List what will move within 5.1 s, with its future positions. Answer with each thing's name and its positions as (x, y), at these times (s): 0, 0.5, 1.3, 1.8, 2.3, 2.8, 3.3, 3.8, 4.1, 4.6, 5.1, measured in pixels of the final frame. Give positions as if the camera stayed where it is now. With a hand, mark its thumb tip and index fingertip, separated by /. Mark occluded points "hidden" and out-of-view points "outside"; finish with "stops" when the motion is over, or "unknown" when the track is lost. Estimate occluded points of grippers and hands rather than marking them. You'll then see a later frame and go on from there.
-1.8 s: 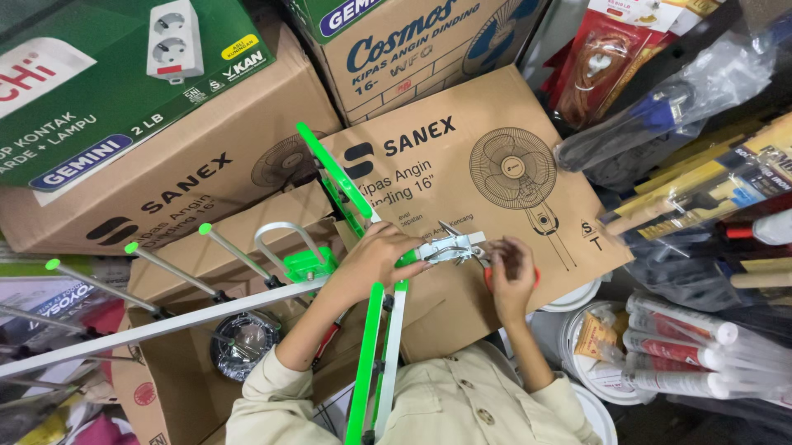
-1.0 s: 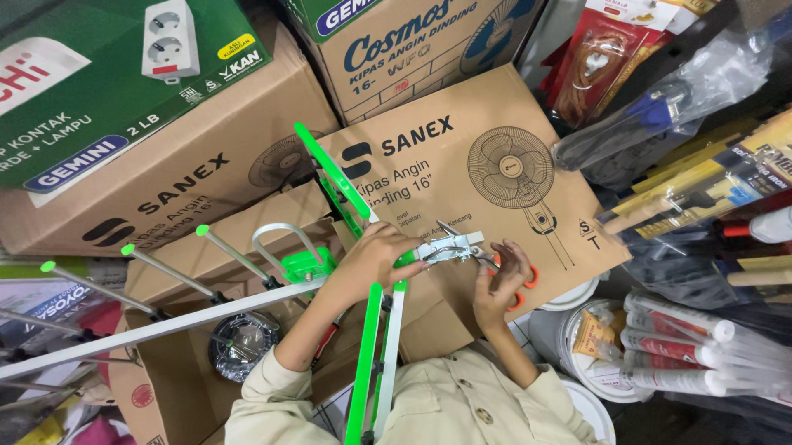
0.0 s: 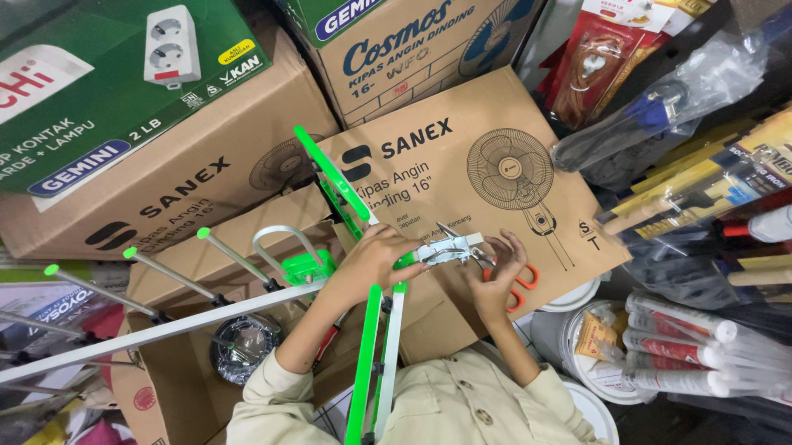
right hand: (463, 267)/(509, 238) (457, 268)/(504, 233) (446, 271)/(506, 240) (499, 266)/(527, 253) (454, 262)/(498, 241) (465, 254)/(462, 229) (490, 247)/(502, 231) (472, 252)/(462, 250) (472, 248)/(452, 251) (451, 271)/(466, 248) (453, 264)/(464, 248)

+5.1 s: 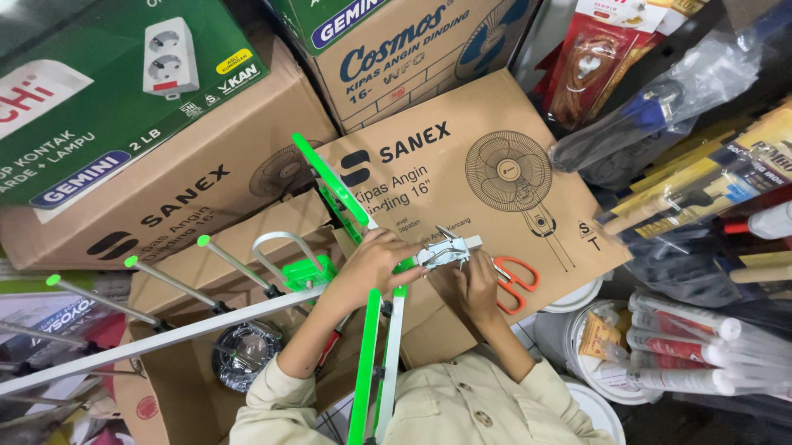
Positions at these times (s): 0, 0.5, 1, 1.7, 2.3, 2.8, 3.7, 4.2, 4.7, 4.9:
right hand: (455, 267)/(465, 251) (453, 261)/(461, 252) (452, 264)/(461, 251) (454, 262)/(460, 256) (459, 267)/(460, 255) (459, 269)/(466, 252) (431, 263)/(423, 270) (426, 280)/(435, 258) (454, 270)/(434, 264) (437, 272)/(430, 263)

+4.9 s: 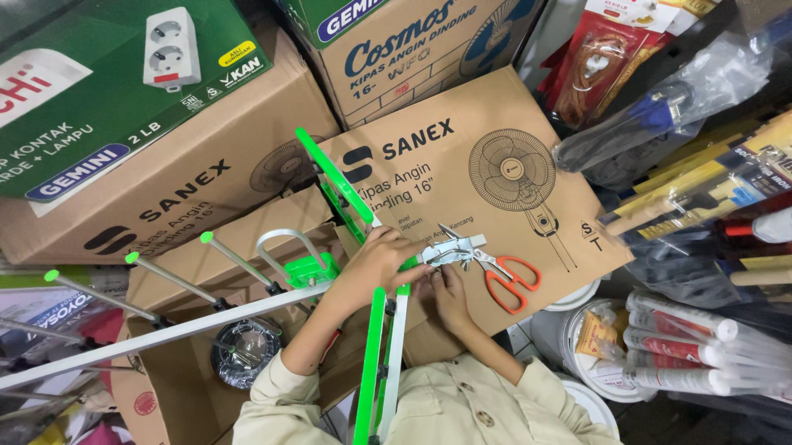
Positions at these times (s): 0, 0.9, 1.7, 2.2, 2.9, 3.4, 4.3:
right hand: (437, 271)/(430, 262) (425, 279)/(420, 264) (434, 276)/(434, 253) (436, 271)/(429, 267) (425, 279)/(429, 262) (430, 277)/(432, 268) (419, 279)/(429, 262)

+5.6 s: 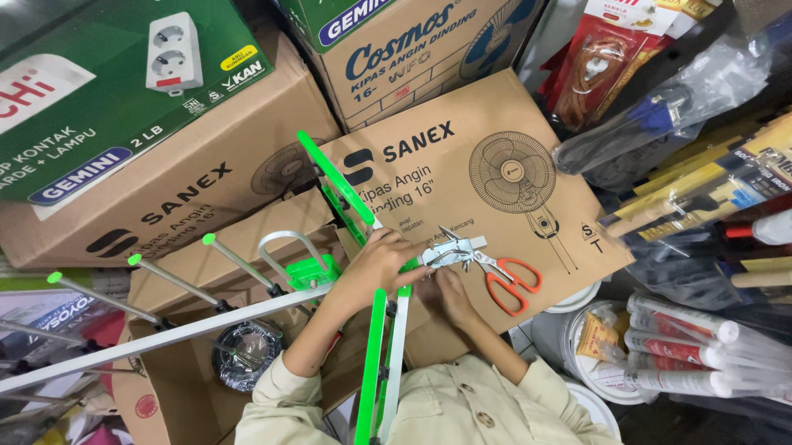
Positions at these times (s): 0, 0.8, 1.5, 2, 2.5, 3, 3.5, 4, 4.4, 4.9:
right hand: (438, 269)/(424, 268) (423, 281)/(432, 270) (441, 266)/(424, 278) (443, 265)/(424, 269) (432, 266)/(432, 283) (425, 279)/(433, 257) (428, 278)/(427, 267) (433, 274)/(423, 272) (436, 275)/(421, 272) (441, 264)/(421, 275)

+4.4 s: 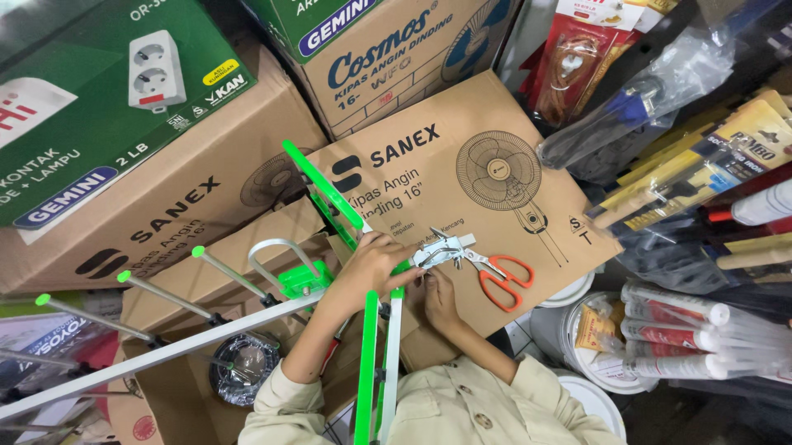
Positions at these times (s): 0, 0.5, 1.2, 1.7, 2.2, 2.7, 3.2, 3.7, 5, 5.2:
right hand: (430, 275)/(416, 273) (435, 264)/(416, 276) (426, 269)/(425, 282) (420, 280)/(424, 276) (433, 273)/(415, 273) (436, 271)/(417, 272) (438, 268)/(417, 271) (437, 266)/(415, 273) (416, 283)/(420, 272) (415, 282)/(426, 270)

